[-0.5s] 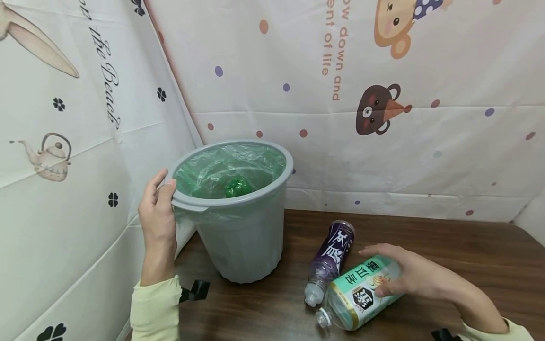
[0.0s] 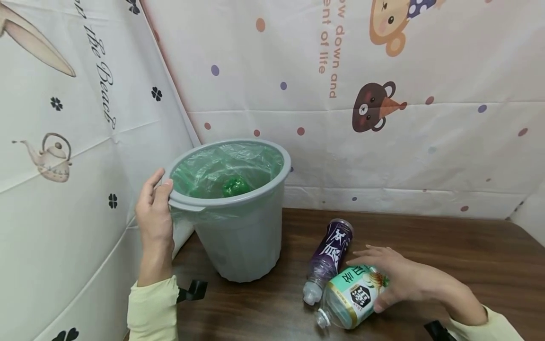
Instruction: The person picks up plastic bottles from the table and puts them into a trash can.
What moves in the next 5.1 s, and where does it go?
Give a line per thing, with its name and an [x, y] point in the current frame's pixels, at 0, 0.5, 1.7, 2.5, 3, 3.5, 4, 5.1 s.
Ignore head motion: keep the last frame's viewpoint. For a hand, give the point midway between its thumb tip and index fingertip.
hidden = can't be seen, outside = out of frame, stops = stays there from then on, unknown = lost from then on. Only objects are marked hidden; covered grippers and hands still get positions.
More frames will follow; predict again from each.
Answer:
large bottle with mint green label: [359, 294] [359, 286] [366, 270] [372, 241] [369, 231] [368, 225] [365, 222] [352, 202]
right hand: [365, 290] [367, 285] [375, 265] [389, 230] [389, 219] [385, 216] [380, 211] [366, 194]

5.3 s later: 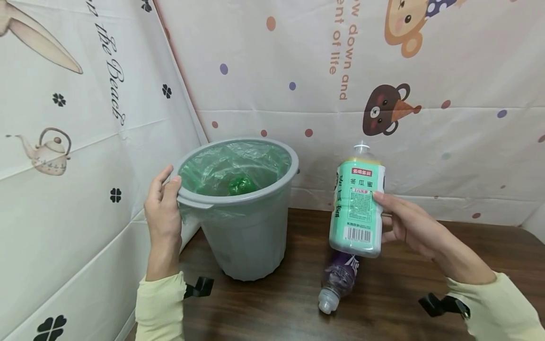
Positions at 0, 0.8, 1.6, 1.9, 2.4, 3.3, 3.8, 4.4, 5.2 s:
large bottle with mint green label: [358, 205] [353, 189] [338, 176] [328, 173] [311, 167] [282, 158] [269, 152] [255, 149] [247, 149]
right hand: [373, 197] [369, 181] [354, 161] [344, 156] [326, 148] [298, 142] [284, 137] [271, 137] [266, 139]

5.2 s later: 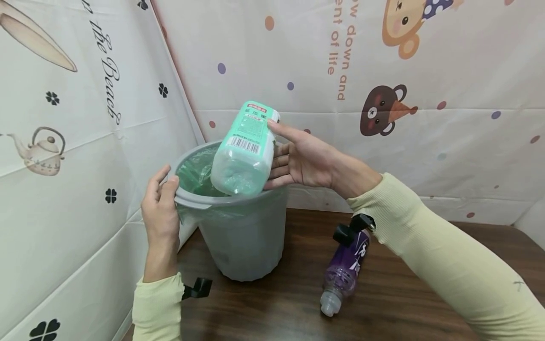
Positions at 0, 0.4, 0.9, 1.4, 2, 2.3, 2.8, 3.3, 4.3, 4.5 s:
large bottle with mint green label: [245, 149] [209, 172] [209, 172] [209, 172] [208, 171] [210, 170] [209, 170] [232, 172] [231, 187] [231, 187]
right hand: [265, 139] [264, 142] [254, 142] [207, 166] [207, 168] [210, 165] [215, 153] [237, 141] [287, 154] [304, 159]

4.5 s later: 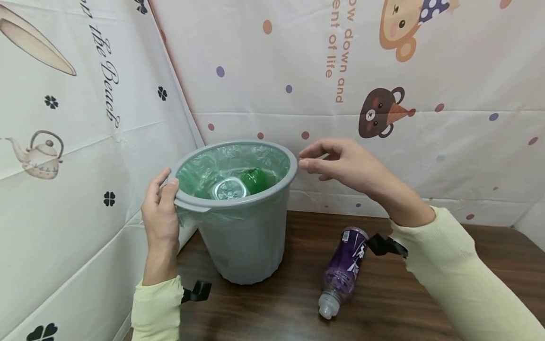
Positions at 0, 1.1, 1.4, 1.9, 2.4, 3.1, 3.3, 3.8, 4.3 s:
right hand: [302, 161] [361, 194] [368, 207] [375, 223] [372, 233] [364, 241] [358, 243] stops

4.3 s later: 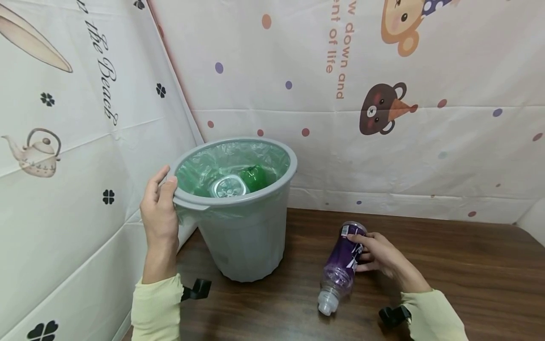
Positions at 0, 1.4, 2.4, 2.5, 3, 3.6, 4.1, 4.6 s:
bottle with purple label: [342, 263] [341, 235] [336, 203] [335, 201] [328, 185] [313, 169] [302, 157] [289, 152]
right hand: [358, 239] [359, 210] [362, 175] [360, 172] [356, 154] [345, 138] [338, 127] [328, 122]

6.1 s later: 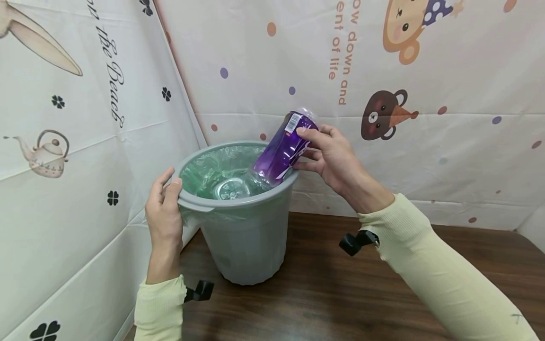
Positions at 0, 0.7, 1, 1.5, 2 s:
bottle with purple label: [278, 155] [274, 156] [248, 181] stops
right hand: [309, 127] [302, 127] [300, 131] [300, 134] [319, 147]

